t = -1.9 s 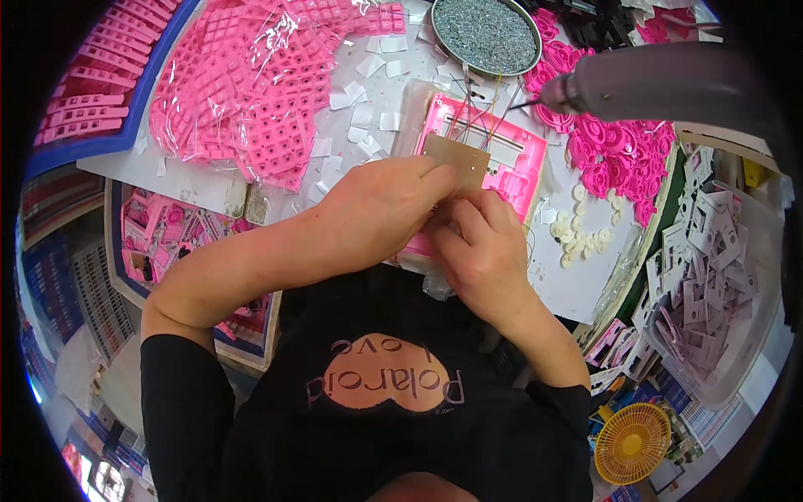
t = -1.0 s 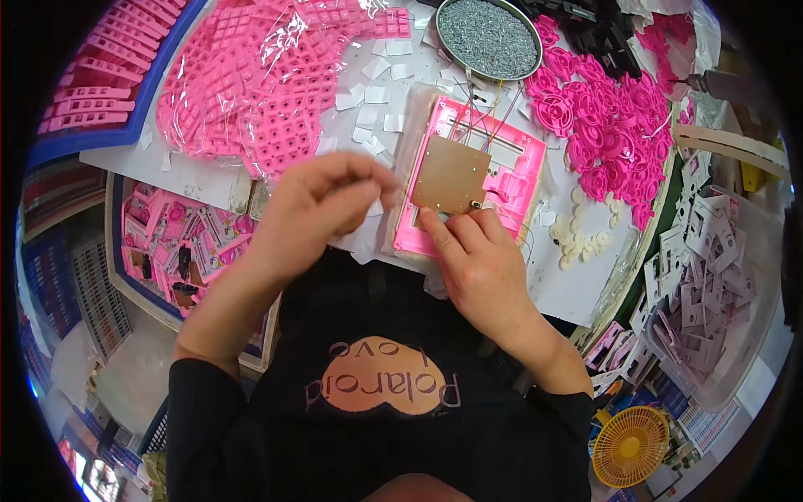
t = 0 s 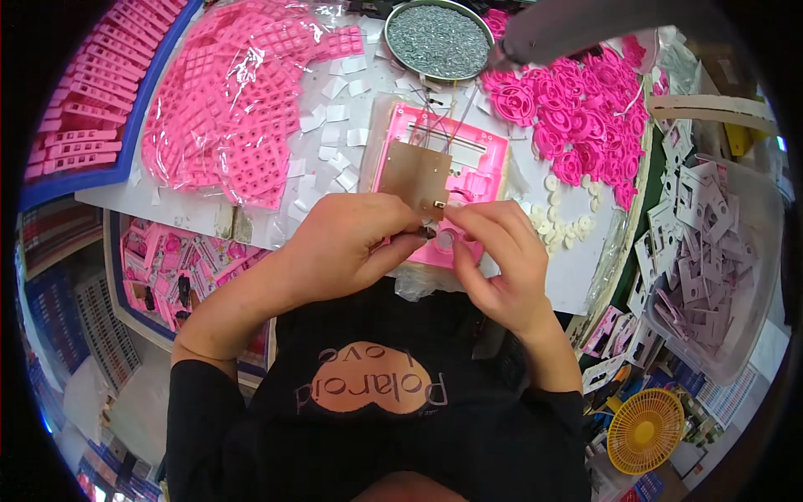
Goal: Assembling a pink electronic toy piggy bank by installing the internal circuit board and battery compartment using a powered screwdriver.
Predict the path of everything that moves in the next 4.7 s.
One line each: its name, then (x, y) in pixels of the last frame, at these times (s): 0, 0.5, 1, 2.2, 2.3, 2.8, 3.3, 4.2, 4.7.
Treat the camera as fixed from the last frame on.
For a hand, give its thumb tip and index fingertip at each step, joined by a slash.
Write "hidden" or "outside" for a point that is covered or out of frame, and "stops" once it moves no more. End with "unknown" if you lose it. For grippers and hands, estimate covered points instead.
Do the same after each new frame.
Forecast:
left hand: (411, 244)/(412, 232) (429, 280)/(444, 267) (420, 273)/(446, 261) (443, 118)/(438, 98) (446, 121)/(445, 104) (446, 136)/(459, 121) (449, 141)/(450, 130) (443, 178)/(448, 167) (440, 133)/(437, 129)
right hand: (453, 249)/(444, 219) (472, 275)/(476, 265) (468, 271)/(471, 263) (464, 148)/(466, 147) (448, 159)/(450, 152) (481, 141)/(489, 120) (460, 188)/(463, 185) (462, 208)/(469, 206) (472, 177)/(478, 171)

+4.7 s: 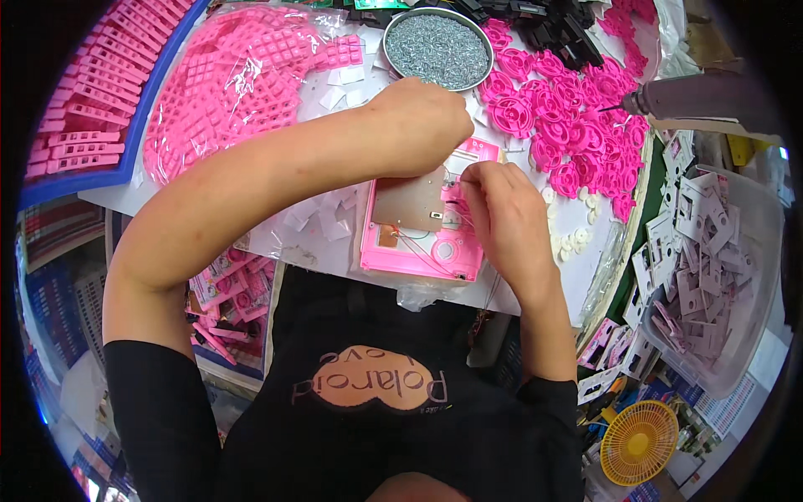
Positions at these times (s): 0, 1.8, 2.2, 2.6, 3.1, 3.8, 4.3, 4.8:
black plastic battery compartment: hidden hidden hidden (563, 49) (591, 135) (435, 192) (428, 196) (423, 196)
left hand: (435, 145)/(433, 141) (420, 120)/(407, 113) (419, 169)/(420, 158) (408, 176)/(414, 164) (404, 175)/(410, 162) (398, 171)/(402, 159) (397, 186)/(401, 175) (409, 186)/(404, 174)
right hand: (465, 190)/(471, 184) (460, 145)/(458, 124) (449, 182)/(442, 136) (543, 57)/(553, 46) (601, 161)/(611, 140) (477, 216)/(469, 172) (462, 218)/(438, 177) (459, 219)/(429, 186)

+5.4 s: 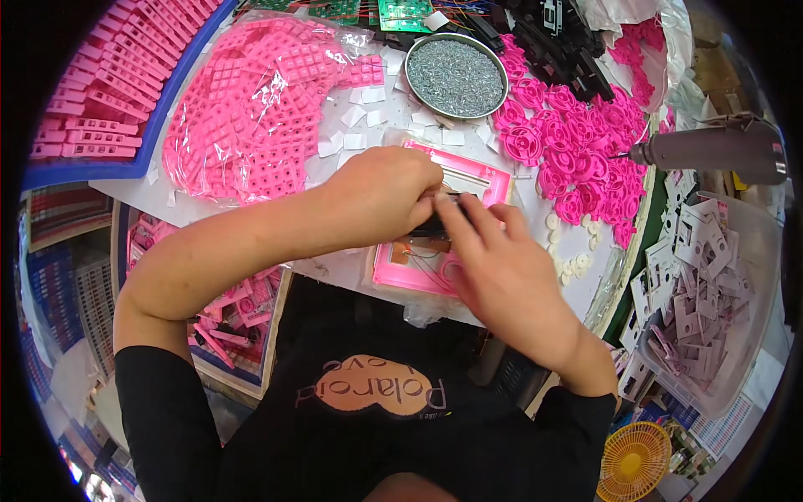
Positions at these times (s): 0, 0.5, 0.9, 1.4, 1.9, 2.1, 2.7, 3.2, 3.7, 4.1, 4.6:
black plastic battery compartment: (437, 218) (445, 215) (445, 215) (445, 215) (445, 213) (437, 214) (429, 219) (427, 222) (446, 194) (461, 171) (460, 174)
gray electric screwdriver: (709, 148) (663, 95) (660, 118) (638, 322) (640, 319) (616, 277) (598, 278) (596, 290) (659, 86) stops
left hand: (433, 204)/(420, 192) (450, 90)/(448, 87) (480, 116)/(467, 105) (433, 265)/(448, 253) (430, 251)/(428, 220) (421, 246)/(422, 203) (424, 250)/(421, 208) (424, 252)/(423, 216) (424, 227)/(419, 165) (431, 229)/(435, 164) (429, 206)/(434, 167)
right hand: (471, 259)/(458, 207) (651, 94)/(635, 41) (608, 100)/(597, 51) (568, 367)/(596, 292) (551, 344)/(586, 271) (517, 273)/(546, 209) (466, 255)/(487, 209) (441, 254)/(465, 201) (474, 221)/(470, 178) (489, 159)/(505, 154) (493, 203)/(498, 163)

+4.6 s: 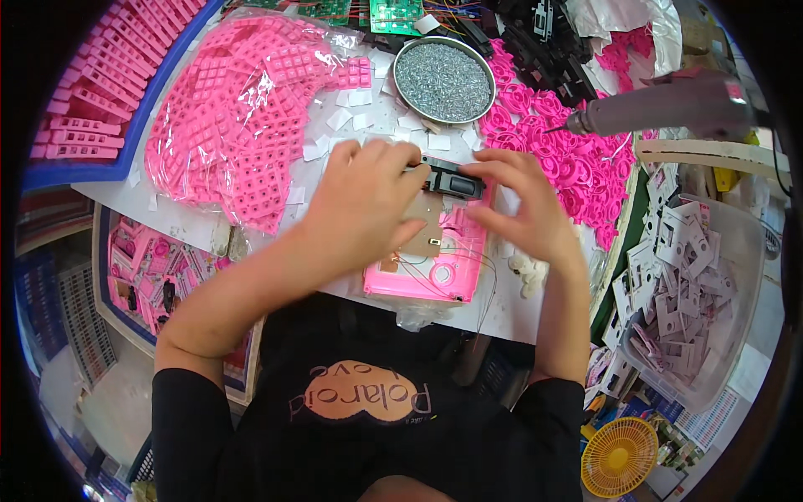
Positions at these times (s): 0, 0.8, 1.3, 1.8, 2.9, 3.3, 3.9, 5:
pink plastic piggy bank panel: (429, 231) (429, 231) (429, 231) (429, 231) (215, 308) hidden hidden hidden
black plastic battery compartment: (445, 179) (453, 177) (453, 177) (453, 177) (209, 263) hidden hidden hidden
gray electric screwdriver: (665, 109) (645, 137) (661, 296) (653, 260) (659, 94) stops
pink wheel-shaped knob: hidden hidden hidden hidden hidden (517, 171) (436, 237) (446, 245)
left hand: (413, 211)/(419, 172) (463, 117)/(440, 108) (458, 253)/(461, 239) (465, 243)/(451, 226) (194, 288)/(201, 244) (299, 291)/(309, 232) (433, 277)/(434, 248) unknown
right hand: (478, 208)/(483, 168) (576, 125)/(574, 82) (621, 321)/(644, 237) (606, 268)/(616, 198) (549, 146)/(555, 126) (524, 200)/(524, 195) (453, 248)/(458, 236) (464, 240)/(459, 218)

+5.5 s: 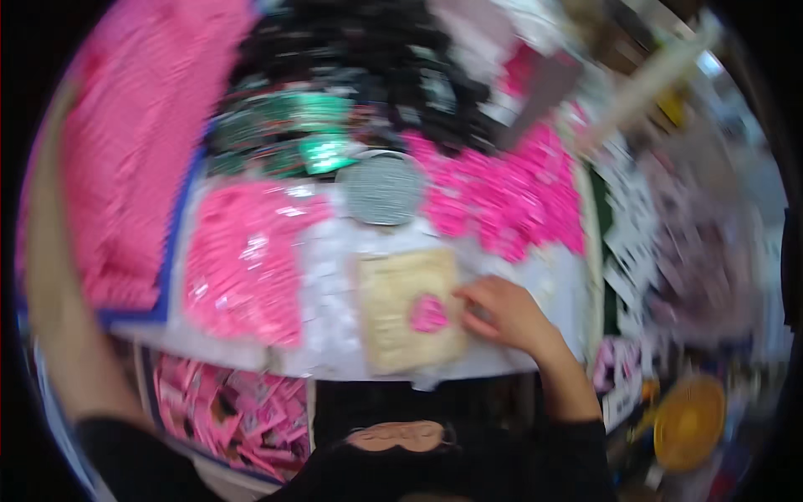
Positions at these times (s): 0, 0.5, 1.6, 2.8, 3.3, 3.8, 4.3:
pink plastic piggy bank panel: (73, 220) (127, 193) (392, 284) (376, 296) (364, 311) (375, 300) (386, 292)
Hello Kitty printed card: hidden (623, 245) (353, 306) (354, 323) (356, 324) (369, 316) (378, 312)
right hand: (472, 314)/(465, 295) (617, 257)/(625, 242) (406, 320)/(399, 280) (383, 360)/(378, 289) (404, 371)/(388, 296) (413, 364)/(400, 303) (417, 356)/(409, 305)

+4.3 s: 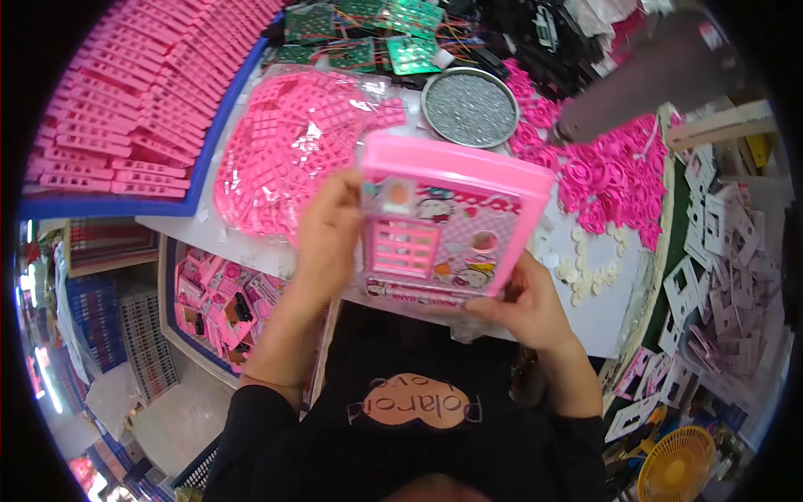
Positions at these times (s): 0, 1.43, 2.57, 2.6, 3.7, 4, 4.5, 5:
gray electric screwdriver: (646, 82) (646, 82) (646, 82) (646, 82) (637, 289) (623, 281) (615, 247) (673, 209)
pink plastic piggy bank panel: (449, 220) (467, 243) (473, 243) (473, 243) (473, 243) (473, 241) (464, 243) (464, 243)
small white plastic disc: hidden (577, 233) hidden hidden (489, 260) stops
pink keypad button sheet: (385, 114) (385, 114) (385, 114) (385, 114) (385, 114) (385, 114) (385, 114) (423, 113)
left hand: (357, 197)/(374, 191) (443, 295)/(471, 268) (450, 113)/(457, 107) (450, 112)/(456, 107) (484, 281)/(486, 272) (485, 283)/(485, 260) (458, 216)/(463, 201) (409, 122)/(405, 113)
right hand: (466, 302)/(471, 241) (582, 232)/(586, 234) (495, 256)/(503, 258) (493, 255)/(502, 256) (561, 322)/(578, 249) (533, 276)/(555, 239) (535, 267)/(540, 219) (590, 231)/(653, 173)

